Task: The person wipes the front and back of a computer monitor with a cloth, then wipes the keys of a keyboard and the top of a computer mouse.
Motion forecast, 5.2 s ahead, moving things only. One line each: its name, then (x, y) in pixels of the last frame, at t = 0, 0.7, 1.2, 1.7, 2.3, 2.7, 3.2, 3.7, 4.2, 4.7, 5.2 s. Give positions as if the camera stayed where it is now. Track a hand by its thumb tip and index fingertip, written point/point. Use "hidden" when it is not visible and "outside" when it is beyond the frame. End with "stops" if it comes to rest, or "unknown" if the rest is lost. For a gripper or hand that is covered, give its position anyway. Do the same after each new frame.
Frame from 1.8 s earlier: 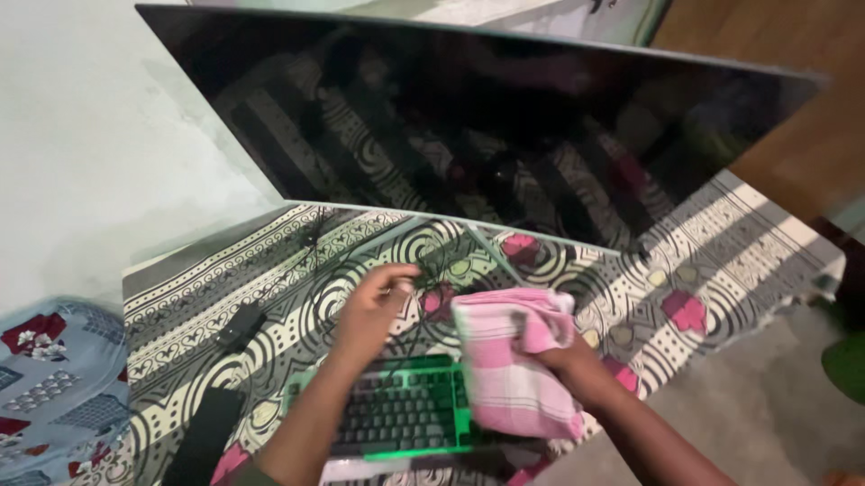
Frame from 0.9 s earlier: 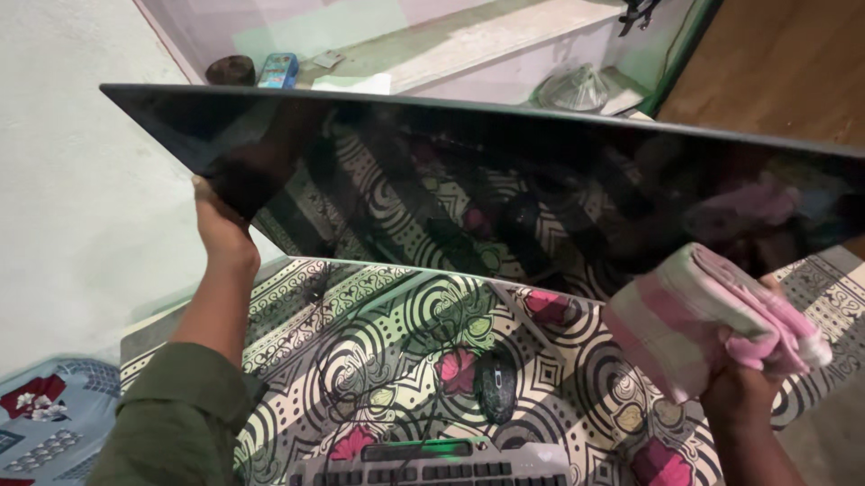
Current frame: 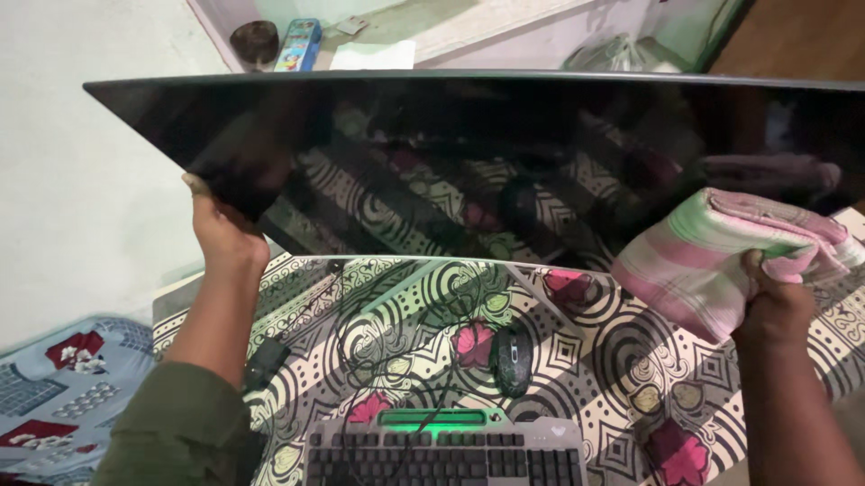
pink and white checked cloth: (723, 259) (713, 238) (742, 332) (644, 285) (375, 280) (494, 279) (296, 247) (492, 242) (173, 270) (327, 228) (359, 236)
curved computer monitor: (487, 169) (470, 205) (478, 223) (441, 232) (465, 233) (460, 233) (457, 184) (450, 187) (459, 183) (473, 186) (482, 194)
left hand: (184, 177)/(216, 151) (150, 287)/(176, 265) (115, 288)/(111, 261) outside/(57, 253) (5, 247)/(85, 252) (10, 247)/(97, 243) (53, 274)/(120, 228) (37, 266)/(104, 240) (67, 256)/(111, 230) (83, 259)/(124, 220) (95, 259)/(140, 244)
right hand: (751, 258)/(752, 224) (740, 237)/(738, 207) (762, 332)/(780, 310) (648, 305)/(693, 292) (352, 305)/(396, 287) (499, 260)/(566, 263) (274, 276)/(268, 260) (462, 221)/(538, 216) (164, 288)/(111, 270) (264, 234)/(290, 205) (328, 248)/(341, 222)

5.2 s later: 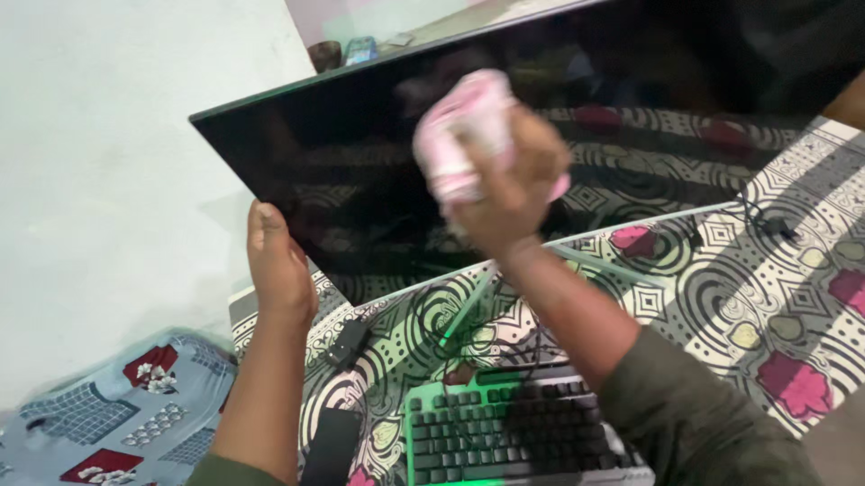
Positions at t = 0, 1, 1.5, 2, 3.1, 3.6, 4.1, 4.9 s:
pink and white checked cloth: (473, 142) (650, 56) (364, 223) (582, 84) (353, 216) (428, 286) (537, 248) (735, 175)
curved computer monitor: (541, 135) (534, 131) (560, 132) (541, 144) (525, 133) (530, 141) (531, 125) (511, 140)
left hand: (260, 202)/(283, 198) (255, 213)/(273, 193) (271, 221)/(292, 202) (245, 218)/(288, 193) (219, 208)/(292, 181) (261, 211)/(274, 216) (242, 214)/(257, 219) (247, 240)/(262, 241)
right hand: (445, 162)/(461, 128) (623, 64)/(675, 29) (331, 251)/(304, 231) (551, 88)/(610, 52) (324, 242)/(280, 229) (423, 324)/(396, 320) (527, 290)/(513, 286) (714, 184)/(748, 154)

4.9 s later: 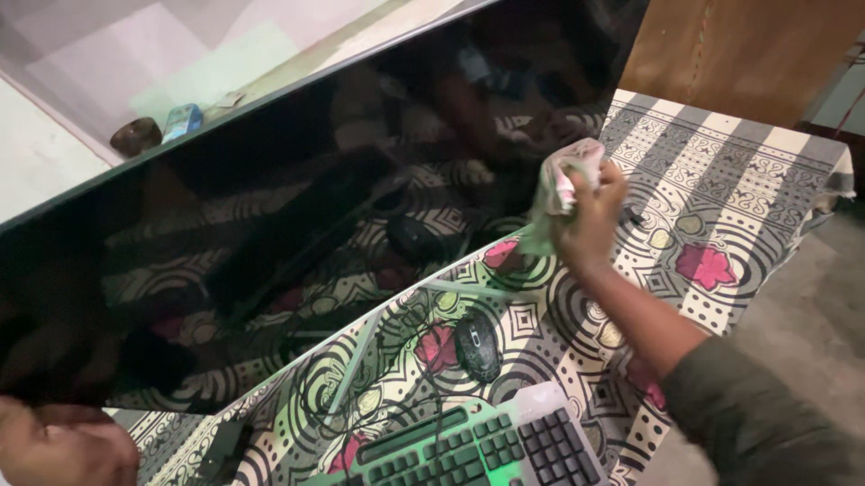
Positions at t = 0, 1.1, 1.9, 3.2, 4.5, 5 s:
pink and white checked cloth: (565, 189) (499, 89) (517, 51) (91, 397) (242, 401) (426, 292)
curved computer monitor: (351, 196) (345, 188) (330, 199) (247, 238) (254, 238) (301, 201)
left hand: (31, 398)/(53, 393) outside/(40, 394) outside/(33, 378) outside/(54, 354) outside/(61, 344) outside/(4, 397)
right hand: (551, 199)/(568, 168) (479, 100)/(516, 49) (497, 40)/outside (75, 433)/outside (223, 433)/(178, 435) (416, 325)/(381, 319)

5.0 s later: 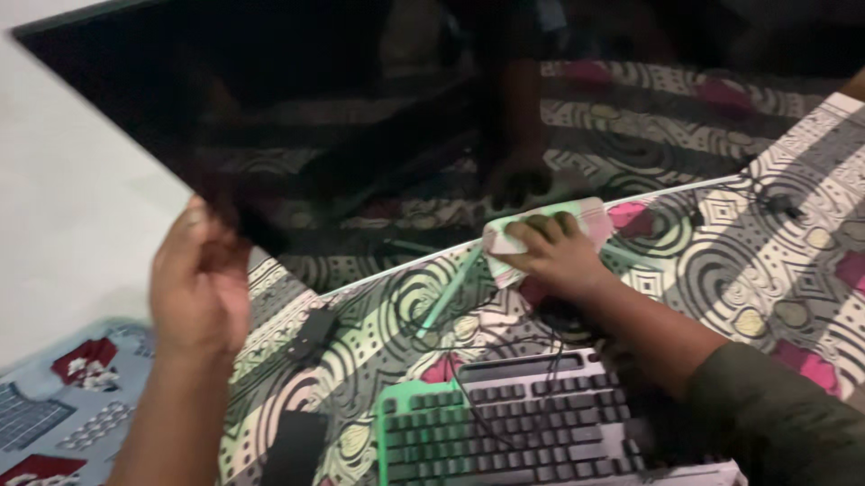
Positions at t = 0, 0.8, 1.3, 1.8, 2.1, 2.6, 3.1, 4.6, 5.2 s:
pink and white checked cloth: (547, 236) outside (836, 20) outside outside hidden (59, 181) (603, 227) (790, 292)
curved computer monitor: (487, 101) (506, 82) (515, 97) (493, 103) (485, 132) (536, 121) (512, 123) (521, 129) (511, 129)
left hand: (196, 220)/(200, 206) (209, 207)/(210, 163) (260, 184)/(273, 154) (227, 204)/(236, 173) (242, 227)/(248, 207) (275, 214)/(279, 190) (233, 230)/(282, 201) (218, 248)/(250, 221) (227, 280)/(245, 255)
right hand: (526, 266)/(494, 250) (794, 120)/(831, 96) (609, 142)/(643, 110) (833, 62)/outside outside (456, 90)/(459, 27) (252, 205)/(244, 158) (580, 270)/(550, 235) (727, 289)/(711, 247)

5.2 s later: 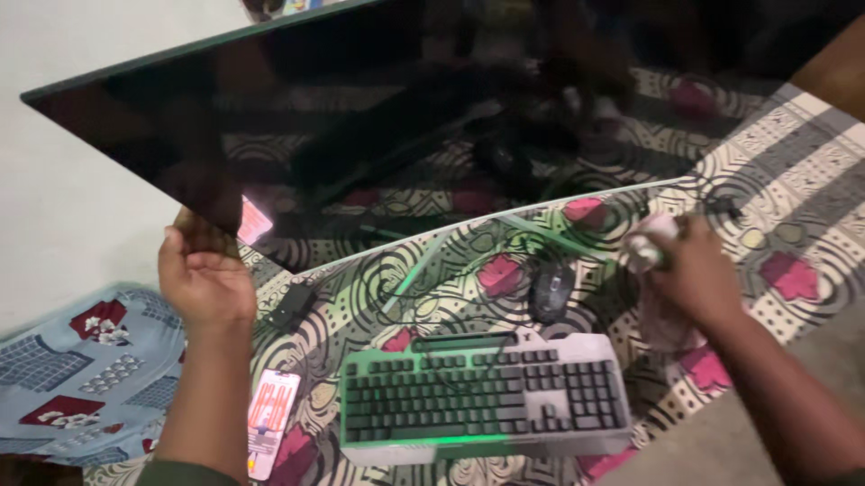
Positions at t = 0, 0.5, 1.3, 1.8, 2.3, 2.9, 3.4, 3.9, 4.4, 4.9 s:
pink and white checked cloth: (662, 281) (664, 296) (699, 327) (699, 327) (699, 327) (699, 327) (699, 327) (717, 329) (763, 322) outside
curved computer monitor: (466, 105) (464, 94) (484, 133) (495, 122) (501, 132) (493, 126) (491, 155) stops
left hand: (171, 238)/(190, 217) (196, 200)/(196, 167) (173, 172)/(174, 160) (179, 113)/(166, 120) (157, 93)/(166, 96) (169, 110)/(147, 118) (290, 248)/(270, 237) (435, 331)/(411, 305) (512, 350)/(481, 319) (525, 365)/(492, 331)
right hand: (651, 274)/(642, 233) (621, 265)/(631, 238) (803, 98)/(775, 78) (850, 93)/(792, 76) outside/(825, 122) (864, 143)/(813, 148) (790, 203)/(759, 212) (657, 351)/(677, 286) (687, 371)/(665, 303) (826, 286)/(781, 255)

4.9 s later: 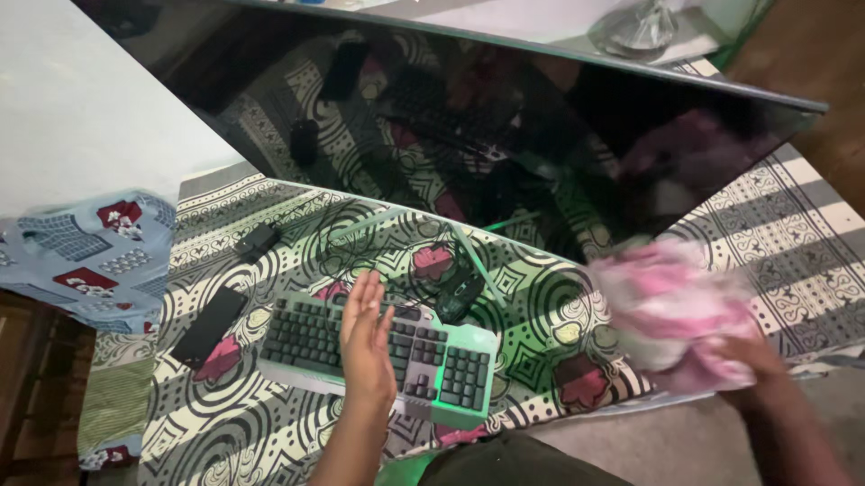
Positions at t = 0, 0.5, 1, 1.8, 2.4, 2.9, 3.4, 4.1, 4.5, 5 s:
pink and white checked cloth: (672, 311) outside outside (800, 162) (821, 227) (789, 168) outside outside (561, 37) (803, 89)
curved computer monitor: (439, 128) (439, 128) (439, 128) (439, 128) (449, 181) (435, 196) (412, 182) (409, 171) (421, 193) (414, 185)
left hand: (370, 304)/(365, 273) (428, 274)/(410, 237) (692, 211)/(616, 168) outside/(842, 90) outside outside outside outside outside outside
right hand: (690, 321)/(675, 285) (805, 194)/(782, 147) (837, 163)/(749, 103) (715, 214)/(679, 170) (750, 262)/(687, 250) (722, 198)/(654, 180) (821, 142)/(840, 71) (858, 122)/outside (584, 48)/(548, 17) (753, 154)/(733, 109)

